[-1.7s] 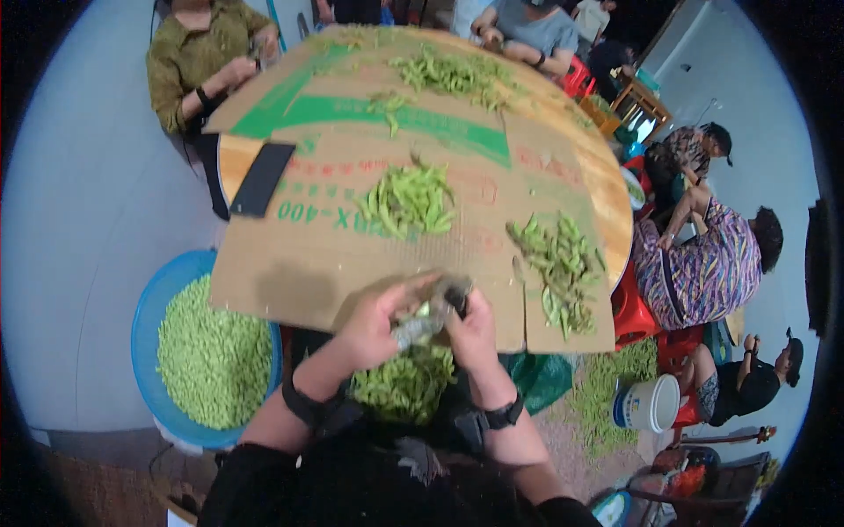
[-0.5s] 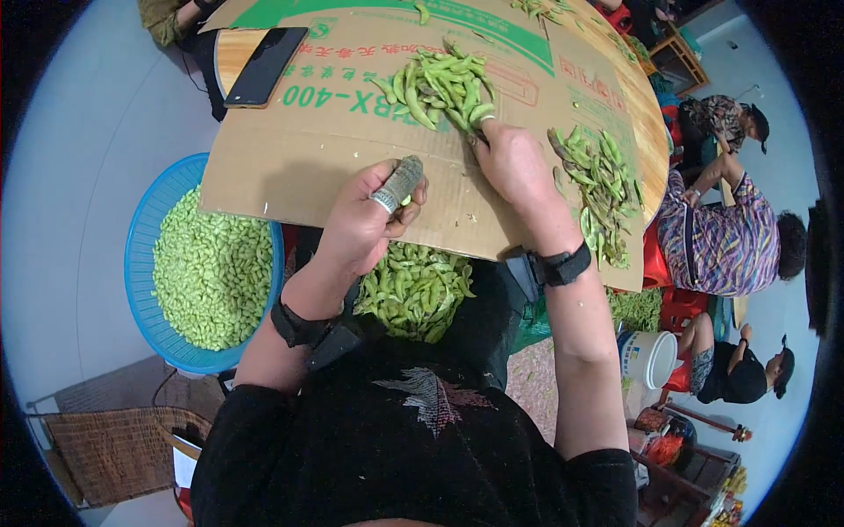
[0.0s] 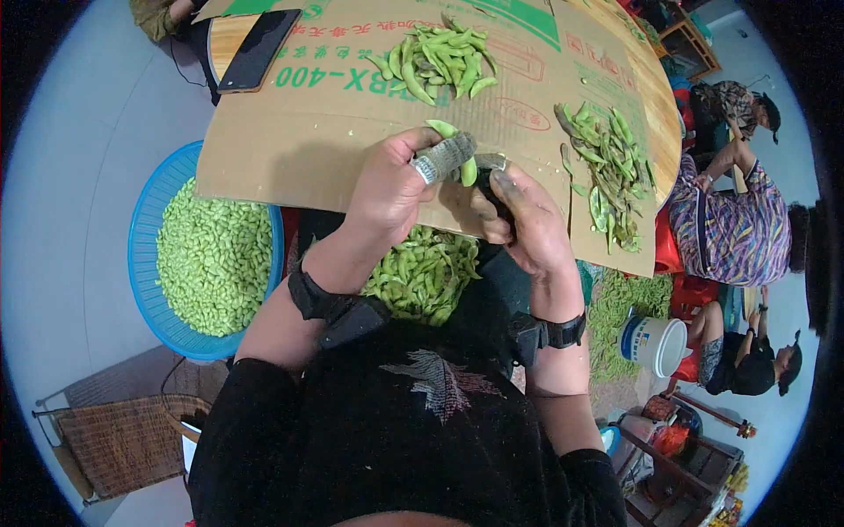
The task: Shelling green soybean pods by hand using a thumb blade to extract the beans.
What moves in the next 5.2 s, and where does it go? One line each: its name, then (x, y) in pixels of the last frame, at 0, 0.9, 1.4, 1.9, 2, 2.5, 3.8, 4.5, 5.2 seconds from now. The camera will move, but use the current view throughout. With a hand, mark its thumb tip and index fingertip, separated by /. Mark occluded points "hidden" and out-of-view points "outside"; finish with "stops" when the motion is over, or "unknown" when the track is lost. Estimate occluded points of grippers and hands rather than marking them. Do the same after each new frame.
small black-handled blade: (489, 179) (472, 160) (487, 153) (493, 140) (493, 138) (521, 126) (481, 179) (480, 185) (487, 172)
green soybean pod: (459, 149) (446, 133) (460, 147) (469, 183) (476, 192) (485, 151) hidden hidden hidden
green soybean pod: hidden hidden hidden hidden hidden hidden (452, 158) (445, 164) (454, 195)
handful of shelled soybeans: (411, 165) (429, 141) hidden hidden hidden (412, 162) (411, 156) (420, 172) (419, 196)
left hand: (452, 155)/(460, 144) (460, 148)/(456, 125) (448, 146)/(462, 120) (472, 184)/(491, 153) (472, 182)/(489, 154) (452, 159)/(456, 143) (450, 154)/(448, 143) (456, 176)/(454, 165) (448, 208)/(456, 150)
right hand: (495, 174)/(472, 178) (474, 168)/(480, 172) (488, 149)/(479, 156) (491, 153)/(491, 144) (490, 149)/(492, 142) (514, 125)/(519, 121) (482, 180)/(467, 195) (471, 183)/(458, 180) (465, 178)/(464, 155)

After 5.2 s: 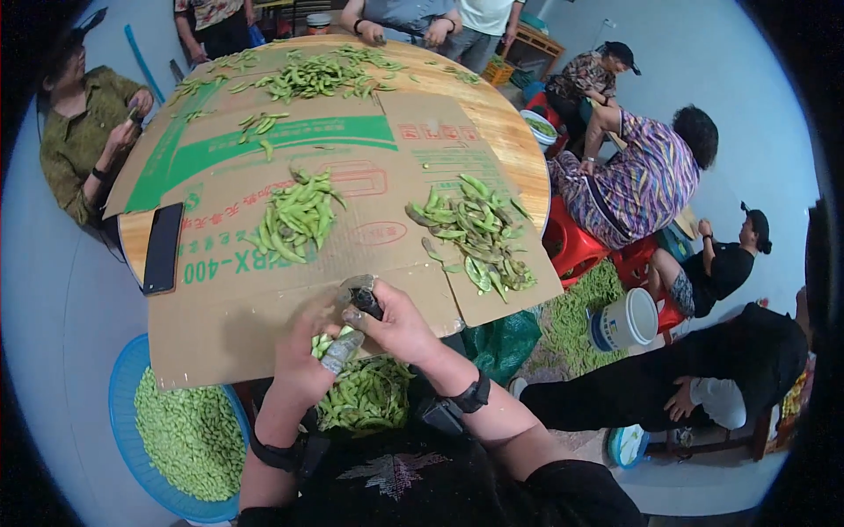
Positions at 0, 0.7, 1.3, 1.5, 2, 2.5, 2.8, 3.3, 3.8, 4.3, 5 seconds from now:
small black-handled blade: (365, 302) (373, 289) (339, 219) (358, 209) (350, 295) (354, 312) (354, 316) (352, 316) (367, 307) (379, 296) (374, 203)
green soybean pod: hidden hidden hidden (341, 230) (331, 309) (322, 299) (323, 301) (325, 309) (333, 303) (350, 327) hidden
left hand: (348, 344)/(332, 297) (189, 377)/(187, 370) (156, 421)/(140, 410) (204, 386)/(188, 370) (320, 329)/(326, 300) (316, 324)/(304, 298) (320, 306)/(317, 289) (324, 312)/(331, 303) (337, 312)/(334, 295) (348, 333)/(344, 286) (277, 318)/(278, 298)
right hand: (349, 315)/(342, 296) (356, 299)/(353, 295) (342, 229)/(350, 214) (355, 227)/(363, 214) (341, 307)/(343, 294) (341, 318)/(341, 322) (351, 307)/(340, 325) (354, 317)/(340, 328) (361, 313)/(355, 319) (359, 312)/(355, 292) (357, 224)/(357, 217)

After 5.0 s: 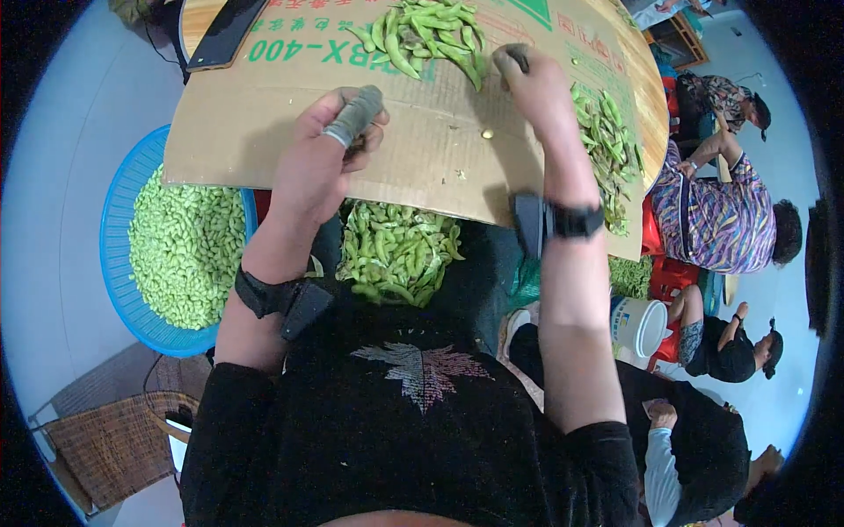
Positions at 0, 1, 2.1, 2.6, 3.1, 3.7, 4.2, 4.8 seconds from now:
small black-handled blade: (517, 58) (473, 160) (469, 160) (483, 149) (477, 152) (481, 153) (494, 91) (487, 131)
green soybean pod: (480, 63) (447, 142) (437, 147) (445, 176) (457, 197) (450, 189) hidden hidden
green soybean pod: (468, 69) (468, 69) (468, 69) (468, 69) (468, 69) (468, 69) (462, 67) (426, 124)
left hand: (354, 125)/(368, 101) (438, 133)/(444, 122) (431, 154)/(436, 139) (440, 178)/(428, 147) (453, 199)/(459, 177) (447, 184)/(447, 174) (362, 121)/(370, 104) (424, 151)/(435, 134)
right hand: (489, 68)/(487, 63) (476, 158)/(460, 169) (439, 165)/(452, 128) (465, 147)/(455, 132) (469, 161)/(460, 149) (472, 155)/(462, 149) (467, 93)/(479, 91) (479, 141)/(464, 143)

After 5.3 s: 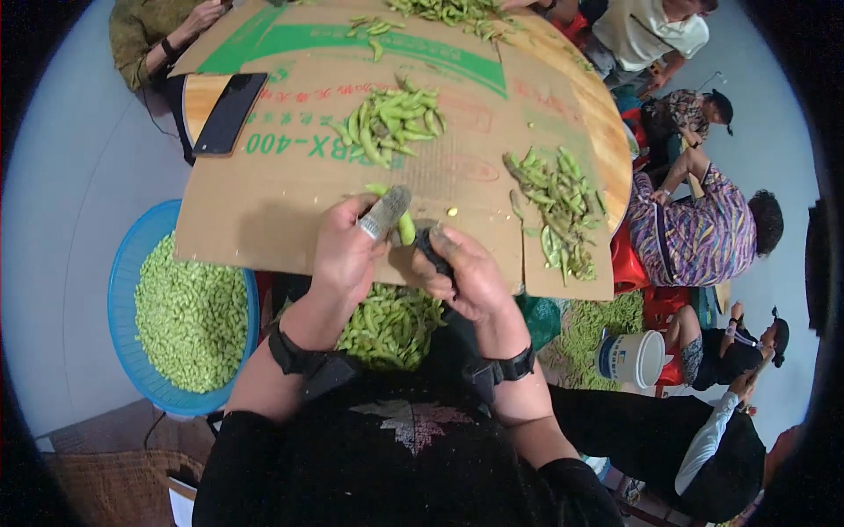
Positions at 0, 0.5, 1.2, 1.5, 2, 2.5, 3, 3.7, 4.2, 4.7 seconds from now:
small black-handled blade: (430, 245) (428, 248) (440, 229) (442, 223) (444, 220) (439, 216) (443, 214) (475, 205) (468, 195) (426, 178)
green soybean pod: (398, 215) (399, 223) (396, 207) (416, 216) (422, 248) (417, 244) (417, 256) (436, 238) (436, 236) hidden
green soybean pod: hidden hidden hidden hidden hidden hidden hidden (401, 147) (401, 147) (397, 174)
handful of shelled soybeans: hidden (364, 223) (383, 221) hidden hidden hidden hidden (389, 247) (349, 253) hidden
left hand: (394, 203)/(395, 210) (402, 216)/(390, 225) (417, 223)/(415, 195) (401, 211)/(413, 190) (416, 255)/(419, 188) (412, 256)/(419, 189) (413, 248)/(426, 209) (419, 257)/(410, 234) (368, 254)/(382, 250) (373, 232)/(384, 203)
right hand: (435, 232)/(415, 252) (430, 242)/(412, 249) (429, 233)/(434, 239) (439, 219)/(425, 226) (426, 224)/(423, 212) (418, 218)/(417, 209) (428, 218)/(426, 212) (462, 206)/(464, 208) (435, 213)/(434, 209) (420, 186)/(433, 182)

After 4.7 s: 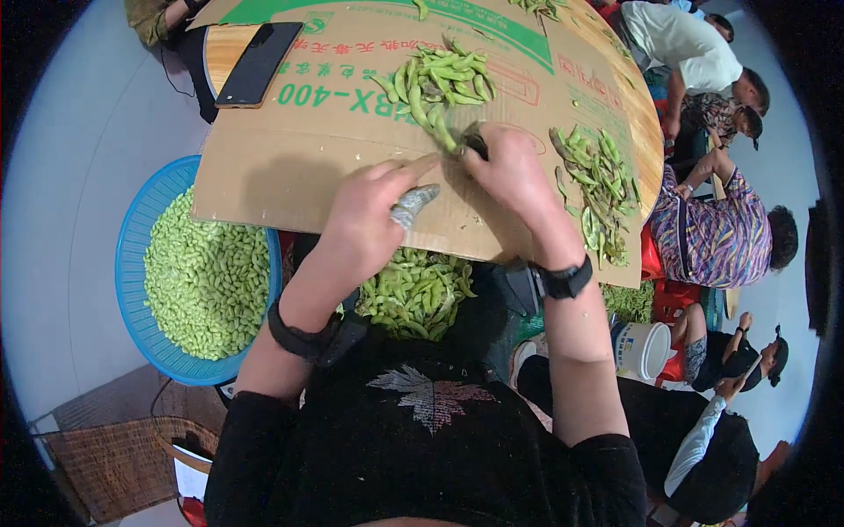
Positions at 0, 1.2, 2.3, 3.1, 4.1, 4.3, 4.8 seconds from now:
small black-handled blade: (475, 144) (474, 213) (518, 197) (492, 227) (477, 157) (410, 86) (478, 177)
green soybean pod: (446, 136) (451, 194) (475, 200) (444, 232) (422, 234) (429, 262) hidden
green soybean pod: hidden hidden hidden hidden hidden (392, 83) (450, 175)
handful of shelled soybeans: hidden hidden (437, 208) hidden (404, 213) (408, 224) hidden
left hand: (422, 194)/(437, 164) (465, 202)/(470, 190) (451, 219)/(461, 203) (440, 208)/(451, 205) (428, 223)/(439, 210) (436, 235)/(449, 222) (432, 199)/(442, 172)
right hand: (468, 151)/(480, 148) (470, 215)/(460, 221) (493, 193)/(496, 193) (464, 215)/(467, 208) (450, 162)/(452, 154) (407, 95)/(419, 85) (472, 169)/(454, 171)

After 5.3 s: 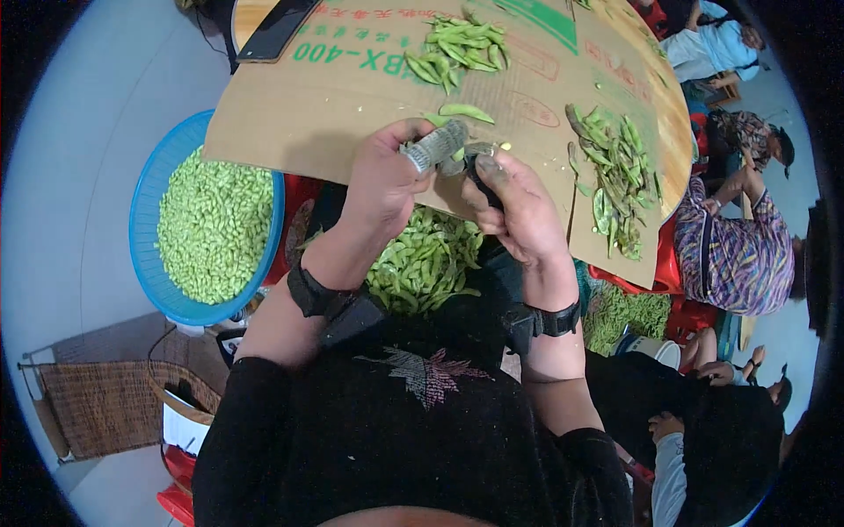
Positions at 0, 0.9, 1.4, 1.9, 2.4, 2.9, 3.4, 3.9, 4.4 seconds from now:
small black-handled blade: (480, 169) (458, 182) (463, 185) (460, 189) (458, 177) (448, 191) (496, 167) (493, 132) (468, 179)
green soybean pod: (448, 137) (440, 178) (445, 182) (430, 162) (436, 165) (432, 195) hidden hidden hidden
green soybean pod: (467, 112) (467, 112) (467, 112) (467, 112) (467, 112) (467, 112) (467, 112) (448, 124) (431, 152)
left hand: (431, 151)/(438, 130) (435, 165)/(431, 169) (434, 156)/(436, 159) (445, 173)/(440, 161) (418, 139)/(427, 129) (433, 175)/(453, 164) (258, 160)/(262, 132) (265, 163)/(258, 144) (427, 162)/(442, 149)
right hand: (484, 156)/(469, 177) (456, 185)/(449, 205) (461, 180)/(446, 186) (449, 189)/(461, 194) (443, 183)/(458, 189) (453, 208)/(460, 209) (471, 172)/(469, 158) (475, 141)/(481, 124) (471, 172)/(448, 177)

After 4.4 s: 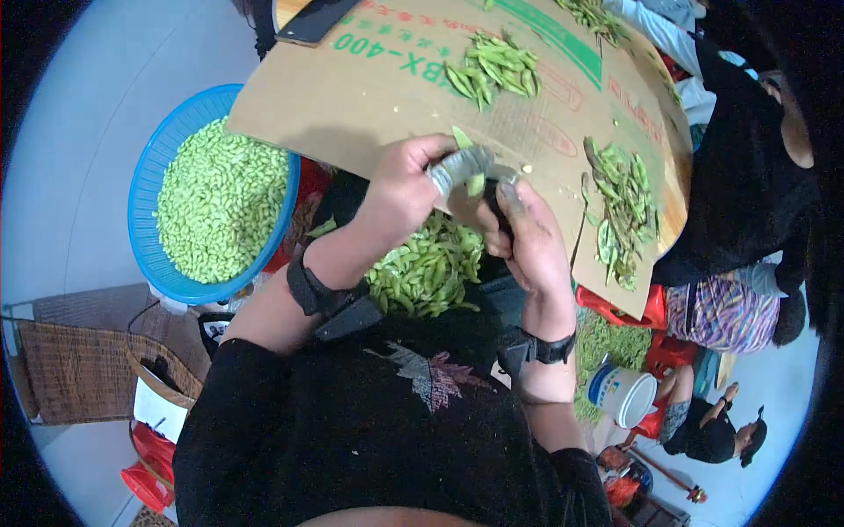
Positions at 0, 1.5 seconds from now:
small black-handled blade: (498, 192) (529, 172)
left hand: (463, 170)/(479, 160) (472, 176)/(486, 142)
right hand: (503, 186)/(479, 188) (518, 168)/(522, 166)

